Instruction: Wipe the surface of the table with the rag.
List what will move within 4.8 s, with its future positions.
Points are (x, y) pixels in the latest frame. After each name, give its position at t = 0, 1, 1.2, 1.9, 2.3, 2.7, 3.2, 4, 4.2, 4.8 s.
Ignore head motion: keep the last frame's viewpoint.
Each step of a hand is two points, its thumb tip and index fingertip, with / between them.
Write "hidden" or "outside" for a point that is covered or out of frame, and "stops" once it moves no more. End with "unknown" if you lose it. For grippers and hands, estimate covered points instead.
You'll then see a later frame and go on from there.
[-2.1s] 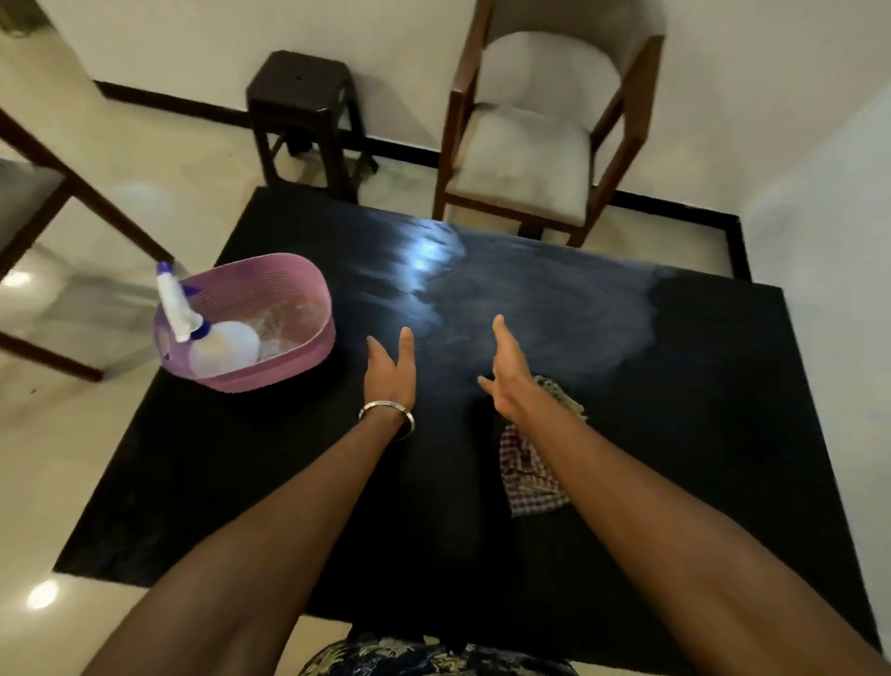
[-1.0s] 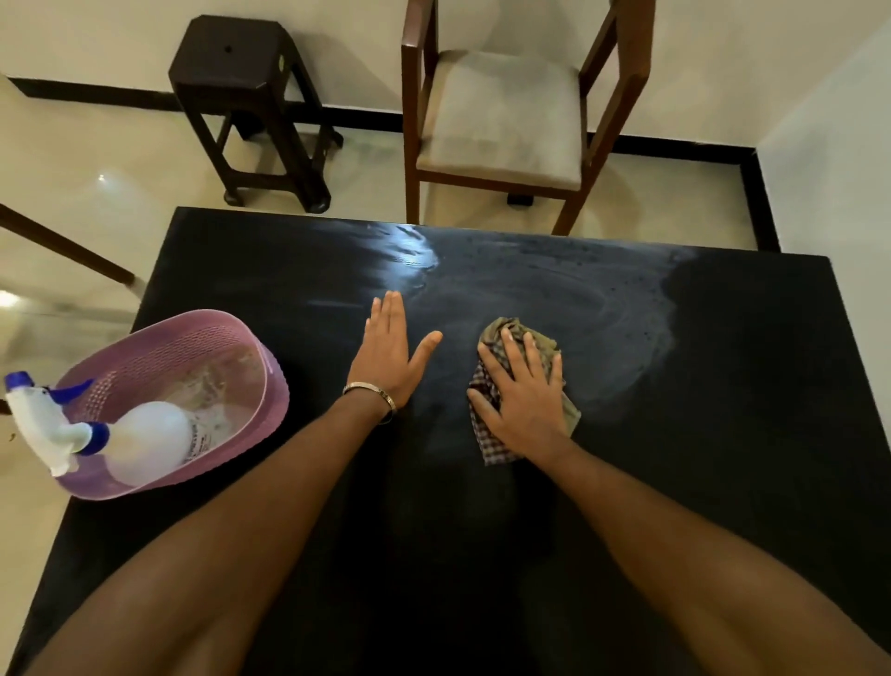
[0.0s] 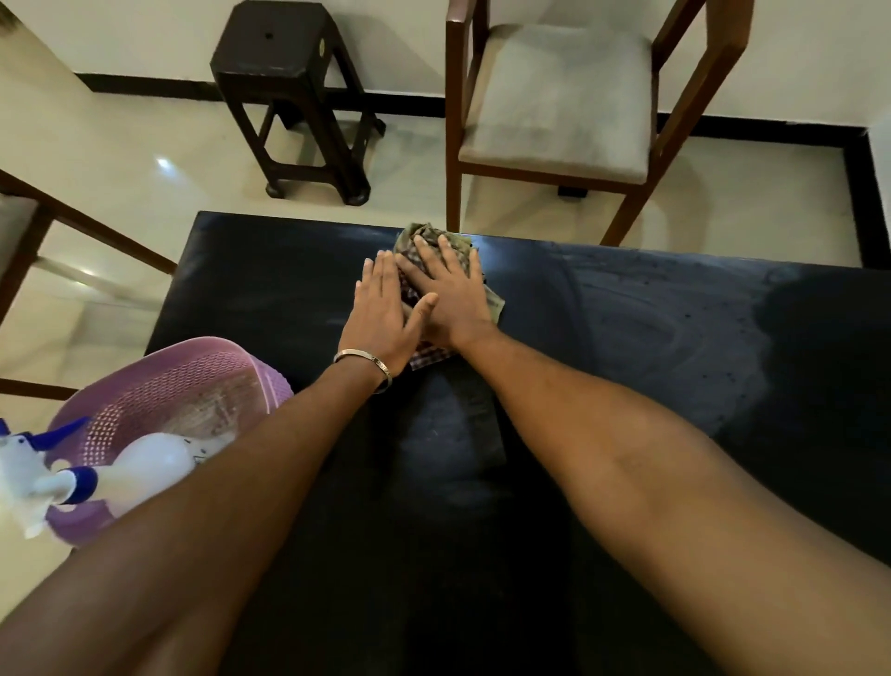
checkered rag: (445, 293) (832, 328) (840, 351) (523, 421) (811, 470) (547, 432) (439, 439) (423, 279) (401, 265) (357, 357)
left hand: (432, 293)/(388, 252) (584, 311)/(536, 260) (562, 317)/(517, 264) (533, 356)/(489, 294) (550, 380)/(508, 311) (469, 379)/(428, 314) (416, 372)/(373, 315) (381, 282)/(333, 246) (380, 268)/(331, 235) (404, 286)/(349, 251)
right hand: (396, 305)/(399, 252) (813, 309)/(843, 282) (821, 331)/(864, 312) (484, 428)/(490, 377) (782, 460)/(829, 430) (503, 438)/(531, 393) (384, 449)/(393, 395) (371, 279)/(382, 238) (349, 276)/(352, 232) (327, 360)/(322, 338)

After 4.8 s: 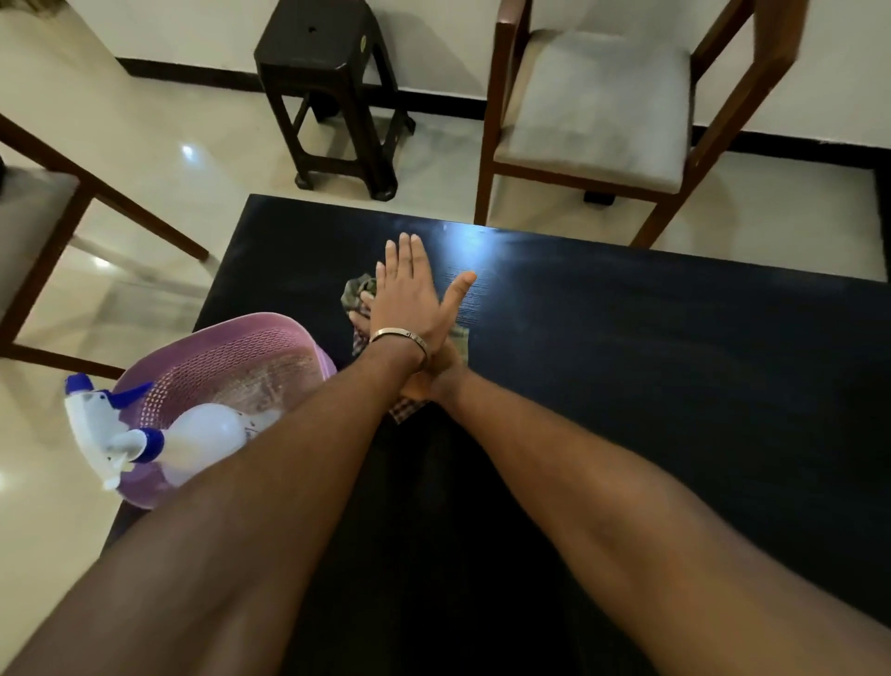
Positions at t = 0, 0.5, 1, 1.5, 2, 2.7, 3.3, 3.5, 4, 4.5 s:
checkered rag: (406, 342) (647, 354) (779, 450) (504, 549) (802, 618) (640, 612) outside outside outside (784, 306)
left hand: (468, 273)/(412, 236) (567, 327)/(513, 274) (574, 386)/(522, 319) (536, 440)/(484, 364) (592, 496)/(544, 406) (680, 538)/(608, 433) (826, 498)/(748, 393) (811, 423)/(746, 333) (769, 317)/(717, 250) (699, 286)/(652, 230)
right hand: (384, 341)/(377, 320) (603, 353)/(615, 312) (737, 423)/(781, 400) (451, 543)/(454, 484) (756, 584)/(804, 548) (585, 600)/(586, 529) (890, 550)/outside (888, 491)/outside (869, 358)/outside (752, 274)/(761, 250)

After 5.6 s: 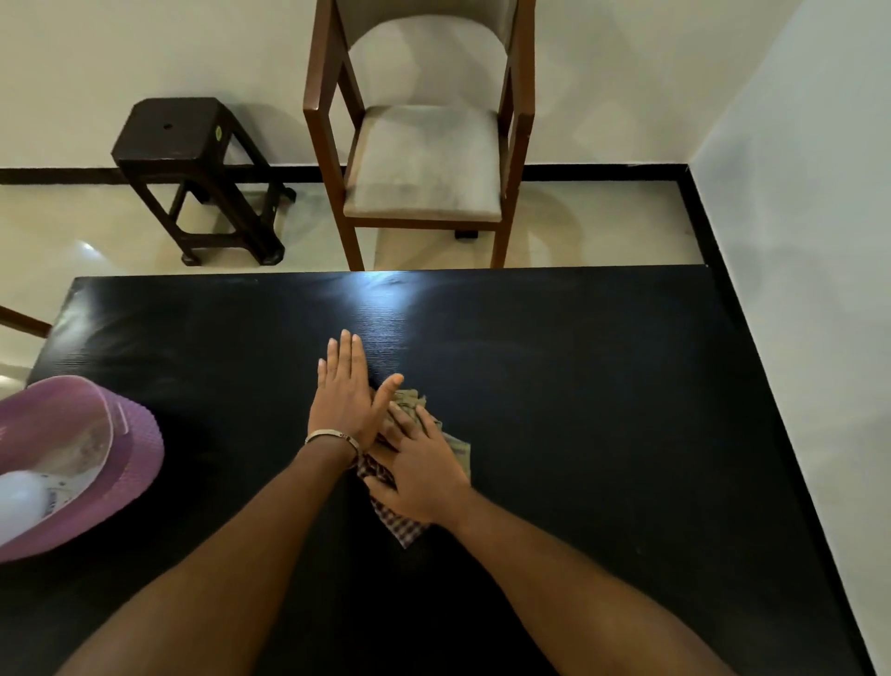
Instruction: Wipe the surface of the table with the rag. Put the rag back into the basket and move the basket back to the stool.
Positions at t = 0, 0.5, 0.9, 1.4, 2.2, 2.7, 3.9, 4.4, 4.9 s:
checkered rag: (414, 467) (650, 556) (672, 597) (404, 623) (233, 558) (84, 669) (149, 651) (184, 631) (146, 656)
left hand: (396, 374)/(353, 337) (471, 492)/(423, 422) (418, 570)/(367, 488) (283, 634)/(246, 549) (41, 651)/(81, 545) outside (60, 634)/(71, 599) (164, 620)/(156, 592) (126, 628)/(134, 607)
right hand: (369, 475)/(359, 431) (605, 540)/(625, 488) (625, 568)/(660, 525) (348, 620)/(378, 551) (189, 556)/(213, 494) outside/(43, 617) (102, 669)/(145, 578) (167, 622)/(238, 584) (157, 635)/(176, 613)

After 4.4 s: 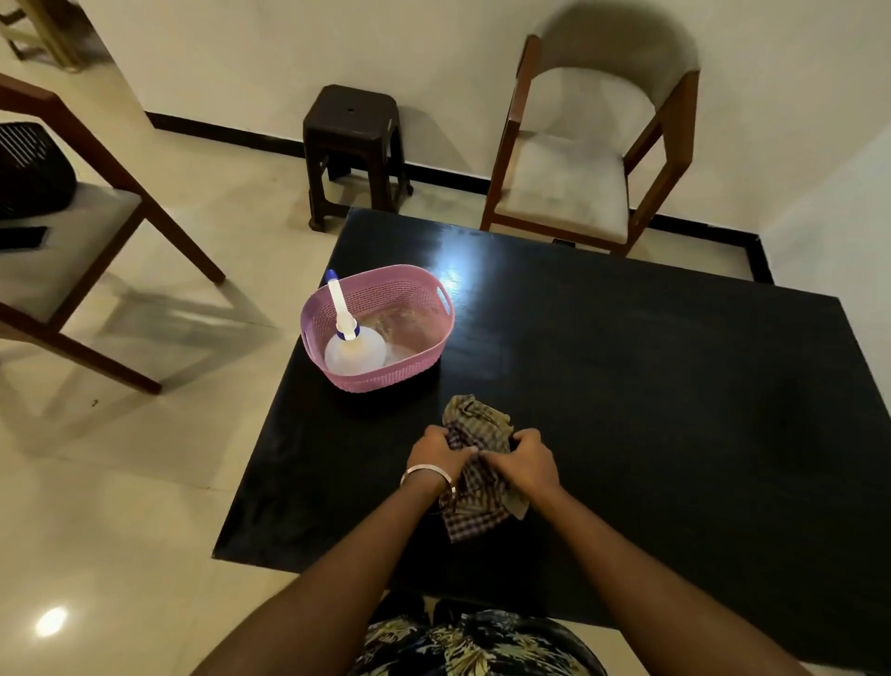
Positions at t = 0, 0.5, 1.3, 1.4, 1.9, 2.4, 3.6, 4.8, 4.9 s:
checkered rag: (477, 464) (467, 469) (470, 309) (459, 286) (417, 289) (413, 312) (411, 327) stops
left hand: (475, 448)/(446, 437) (446, 449)/(450, 437) (443, 283)/(444, 267) (429, 262)/(434, 244) (388, 263)/(408, 260) (398, 298)/(403, 299) (401, 302)/(403, 310) (303, 357)/(313, 351) (290, 353)/(300, 344)
right hand: (474, 451)/(509, 443) (489, 450)/(489, 443) (487, 280)/(486, 259) (474, 254)/(470, 239) (440, 273)/(427, 257) (426, 299)/(412, 305) (412, 321)/(401, 326) (459, 321)/(476, 314) (456, 314)/(457, 313)

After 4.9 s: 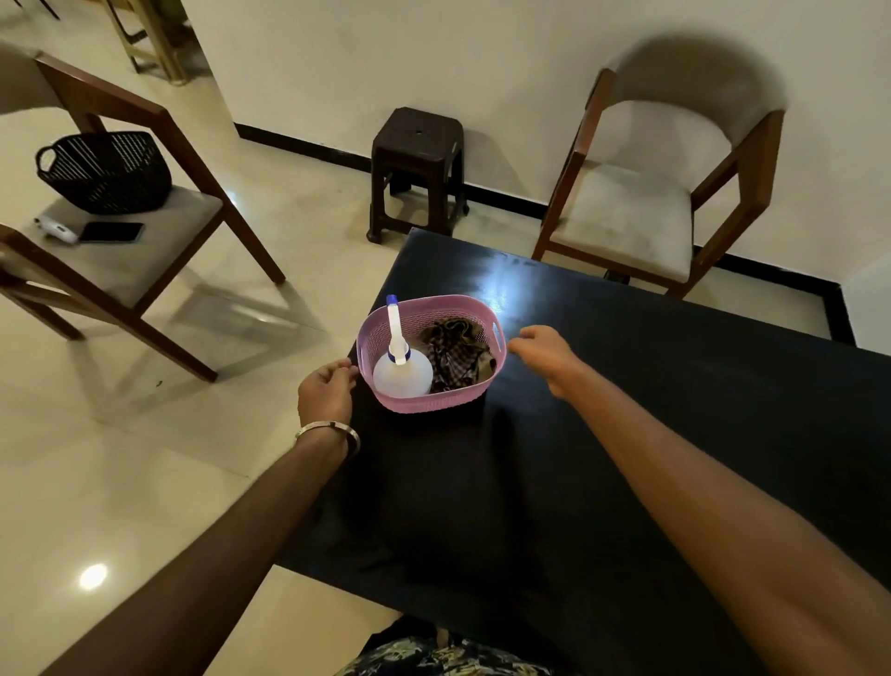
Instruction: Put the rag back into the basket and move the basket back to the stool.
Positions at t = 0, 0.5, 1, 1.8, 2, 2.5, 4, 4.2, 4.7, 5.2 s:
checkered rag: (457, 353) (453, 354) (451, 376) (357, 417) (311, 397) (206, 336) (333, 66) (352, 53) (414, 70) (430, 102)
pink plastic basket with spray bottle: (432, 354) (429, 354) (426, 374) (321, 415) (275, 394) (171, 330) (314, 55) (335, 42) (402, 59) (420, 92)
left hand: (345, 370)/(356, 362) (376, 374)/(376, 370) (366, 380)/(361, 379) (246, 414)/(253, 411) (201, 392)/(211, 388) (97, 320)/(114, 320) (279, 58)/(284, 60) (303, 46)/(308, 48) (374, 62)/(374, 72) (397, 92)/(396, 98)
right hand: (507, 347)/(508, 347) (490, 367)/(484, 351) (485, 404)/(479, 374) (403, 446)/(385, 416) (350, 430)/(337, 394) (239, 369)/(242, 332) (349, 71)/(345, 60) (363, 56)/(365, 46) (425, 77)/(428, 66) (443, 111)/(447, 108)

